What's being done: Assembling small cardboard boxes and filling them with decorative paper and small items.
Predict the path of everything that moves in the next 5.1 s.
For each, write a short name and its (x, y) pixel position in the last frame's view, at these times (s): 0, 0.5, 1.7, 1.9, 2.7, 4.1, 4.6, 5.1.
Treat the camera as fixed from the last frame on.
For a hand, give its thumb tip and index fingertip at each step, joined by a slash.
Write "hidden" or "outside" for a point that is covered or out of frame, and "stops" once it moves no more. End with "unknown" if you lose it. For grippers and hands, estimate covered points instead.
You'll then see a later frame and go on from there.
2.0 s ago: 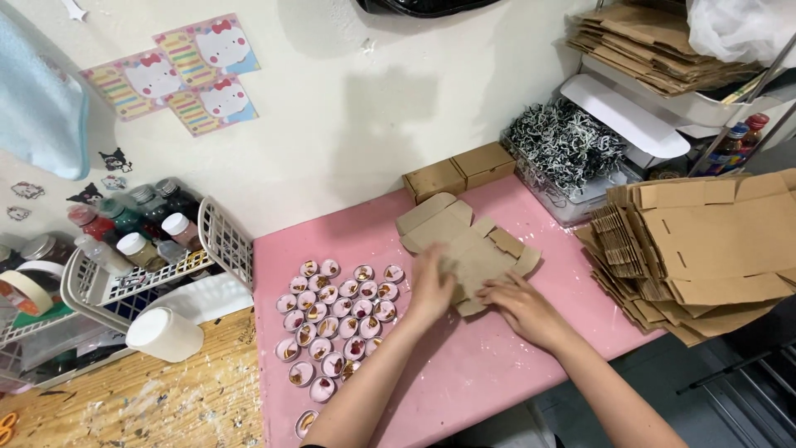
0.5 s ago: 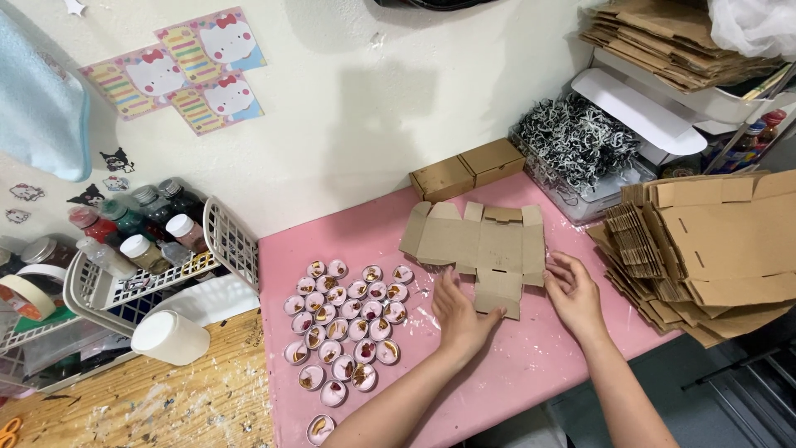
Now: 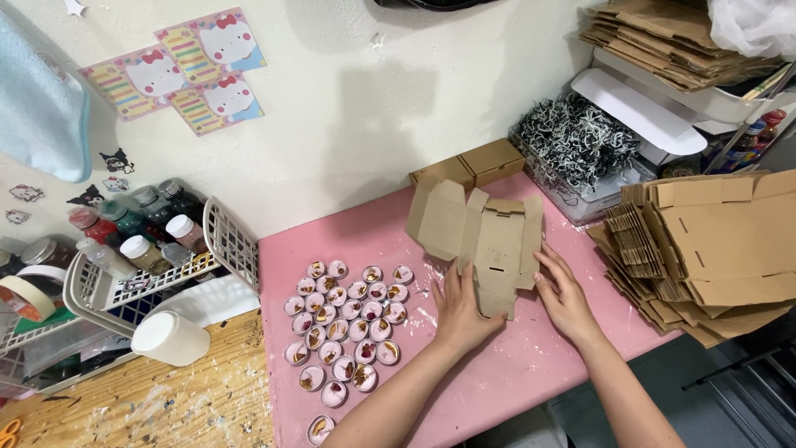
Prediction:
left hand: (504, 320)/(464, 260) (505, 306)/(477, 268) (497, 271)/(450, 251) (507, 287)/(460, 250) (470, 278)/(464, 274) (475, 281)/(467, 259) (478, 276)/(467, 258) (482, 280)/(464, 259)
right hand: (534, 278)/(533, 251) (516, 299)/(516, 265) (498, 297)/(506, 284) (499, 297)/(499, 272) (502, 290)/(498, 277) (500, 290)/(499, 267) (498, 289)/(495, 283) (495, 289)/(490, 274)

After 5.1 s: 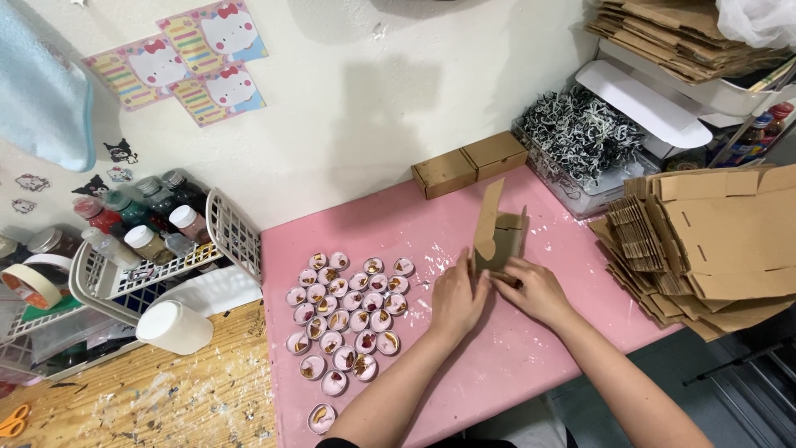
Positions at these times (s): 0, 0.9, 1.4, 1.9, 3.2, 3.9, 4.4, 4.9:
small brown cardboard box with hinged lid: (500, 243) (487, 254) (489, 254) (486, 253) (480, 252) (475, 251) (471, 253) (489, 254)
left hand: (484, 272)/(466, 252) (492, 283)/(428, 239) (492, 287)/(430, 240) (494, 291)/(432, 242) (494, 291)/(432, 242) (492, 289)/(430, 241) (491, 286)/(430, 248) (499, 295)/(442, 245)
right hand: (497, 282)/(492, 267) (535, 257)/(536, 249) (519, 266)/(537, 238) (514, 268)/(534, 246) (526, 255)/(518, 220) (515, 248)/(508, 215) (509, 246)/(496, 224) (501, 256)/(499, 240)

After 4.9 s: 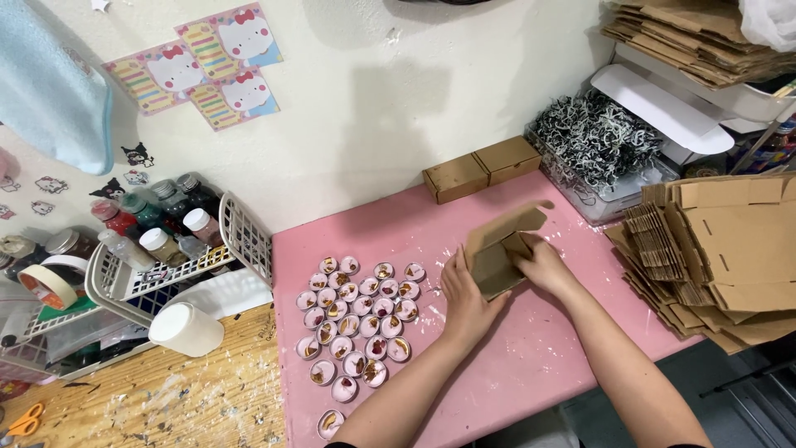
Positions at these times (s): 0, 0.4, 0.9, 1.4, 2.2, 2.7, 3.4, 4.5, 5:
small brown cardboard box with hinged lid: (500, 255) (497, 255) (484, 241) stops
clump of black and white shredded paper: hidden hidden hidden hidden hidden hidden (596, 140) (498, 231) (491, 239)
left hand: (511, 296)/(454, 246) (505, 289)/(449, 243) (472, 271)/(443, 245) (498, 284)/(489, 261) (501, 285)/(490, 260) (573, 200)/(565, 186) (586, 144)/(580, 141) (494, 235)/(486, 212) (473, 228)/(473, 215)
right hand: (512, 256)/(510, 241) (518, 249)/(514, 239) (516, 250)/(521, 225) (503, 216)/(515, 197) (556, 179)/(562, 162) (603, 169)/(601, 162) (596, 178)/(596, 168) (509, 221)/(502, 210) (512, 239)/(506, 227)

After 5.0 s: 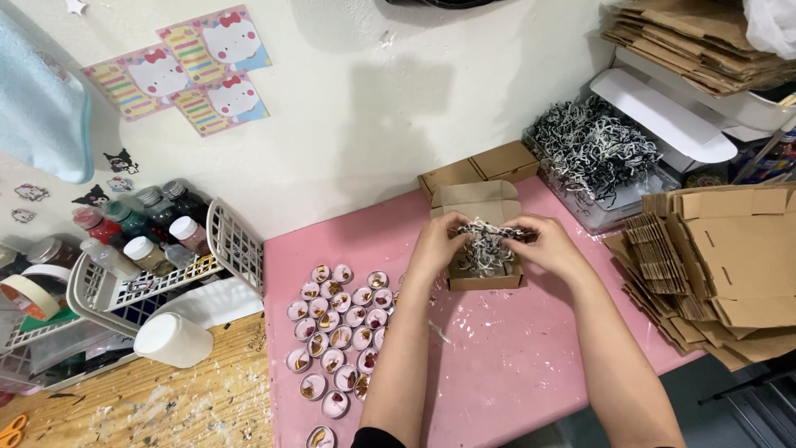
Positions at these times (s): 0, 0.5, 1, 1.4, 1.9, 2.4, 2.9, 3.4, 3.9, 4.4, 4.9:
clump of black and white shredded paper: (485, 246) (487, 258) (493, 260) (496, 256) (498, 256) (498, 263) (466, 279) stops
small clear plastic bag: hidden hidden hidden hidden (587, 178) (589, 177) (470, 222) (456, 233) (463, 239) (436, 299) (439, 317)
left hand: (467, 235)/(468, 222) (475, 257)/(482, 251) (473, 260)/(472, 264) (467, 261)/(474, 262) (479, 265)/(480, 251) (491, 260)/(477, 238) (457, 217)/(443, 191) (446, 220)/(430, 201) (450, 223)/(454, 218) (427, 260)/(427, 259) (433, 302)/(430, 290)
right hand: (506, 246)/(501, 233) (498, 254)/(493, 245) (572, 190)/(562, 190) (588, 189)/(596, 177) (593, 196)/(592, 161) (592, 164)/(597, 158) (490, 224)/(491, 224) (475, 245)/(475, 228) (489, 221)/(476, 220) (454, 275)/(448, 262) (446, 298)/(446, 294)

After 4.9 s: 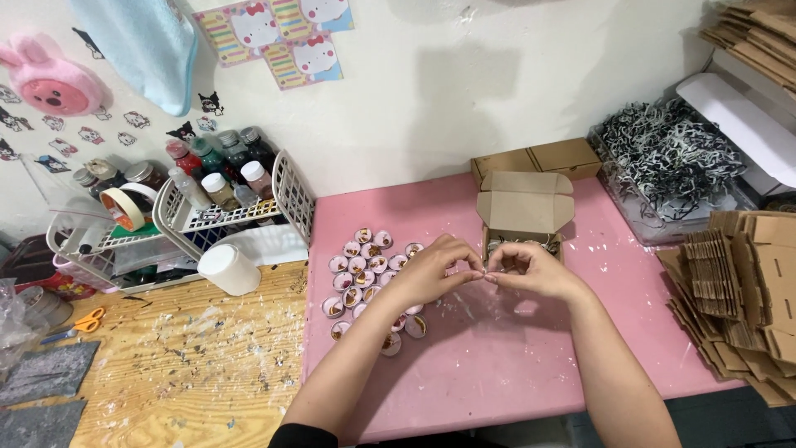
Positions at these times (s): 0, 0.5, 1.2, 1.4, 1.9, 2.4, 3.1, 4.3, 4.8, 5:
small clear plastic bag: (480, 296) (469, 281) (425, 214) (422, 226) (469, 290) (492, 302) (495, 303) (534, 241) (533, 252) (533, 253)
pink tealight candle with dried petals: (437, 294) (437, 294) (434, 290) (456, 276) (518, 219) (489, 260) (493, 305) (536, 240) (537, 252) (536, 253)
left hand: (479, 280)/(477, 267) (455, 260)/(452, 252) (420, 224)/(413, 222) (411, 225)/(406, 224) (454, 264)/(454, 264) (489, 297)/(488, 283) (490, 286)/(490, 279) (500, 236)/(500, 231) (508, 253)/(494, 245) (510, 256)/(500, 230)
right hand: (491, 280)/(491, 276) (493, 278)/(489, 281) (435, 306)/(440, 276) (451, 292)/(447, 270) (523, 232)/(523, 206) (508, 265)/(495, 246) (507, 258)/(494, 253) (573, 236)/(578, 221) (560, 251)/(566, 233) (549, 264)/(556, 263)

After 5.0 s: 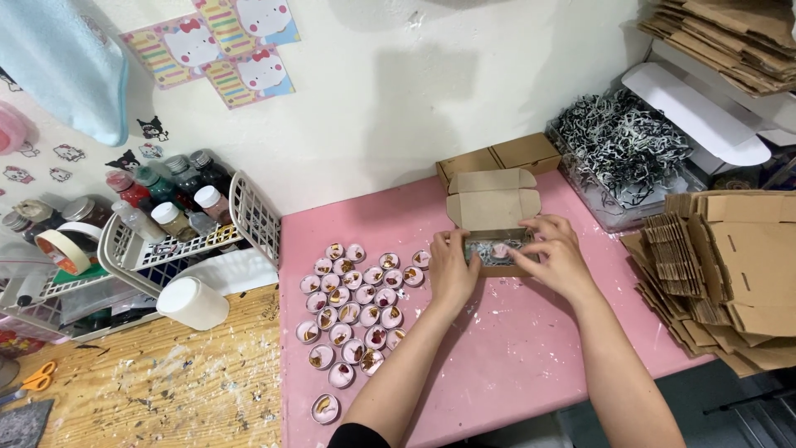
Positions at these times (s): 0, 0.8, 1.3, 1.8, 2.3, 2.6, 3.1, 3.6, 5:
small brown cardboard box with hinged lid: (495, 233) (497, 235) (511, 231) (492, 228) (495, 231) (499, 234) (494, 228) stops
clump of black and white shredded paper: (490, 255) (490, 255) (507, 253) (486, 239) hidden hidden hidden hidden hidden
small clear plastic bag: (496, 251) (499, 253) (512, 249) (493, 236) hidden hidden hidden hidden hidden
pink tealight candle with dried petals: (500, 250) (502, 252) (516, 248) (496, 235) hidden hidden hidden hidden hidden
left hand: (474, 256)/(461, 232) (505, 275)/(453, 224) (513, 271)/(462, 225) (479, 245)/(451, 218) (493, 255)/(446, 219) (501, 261)/(450, 211) (485, 252)/(435, 211) (478, 240)/(448, 206) (481, 241)/(454, 215)
right hand: (512, 260)/(519, 259) (527, 256)/(526, 239) (554, 224)/(545, 212) (532, 245)/(534, 209) (528, 246)/(545, 201) (528, 241)/(525, 220) (515, 246)/(541, 201) (518, 235)/(541, 194) (520, 234)/(528, 210)

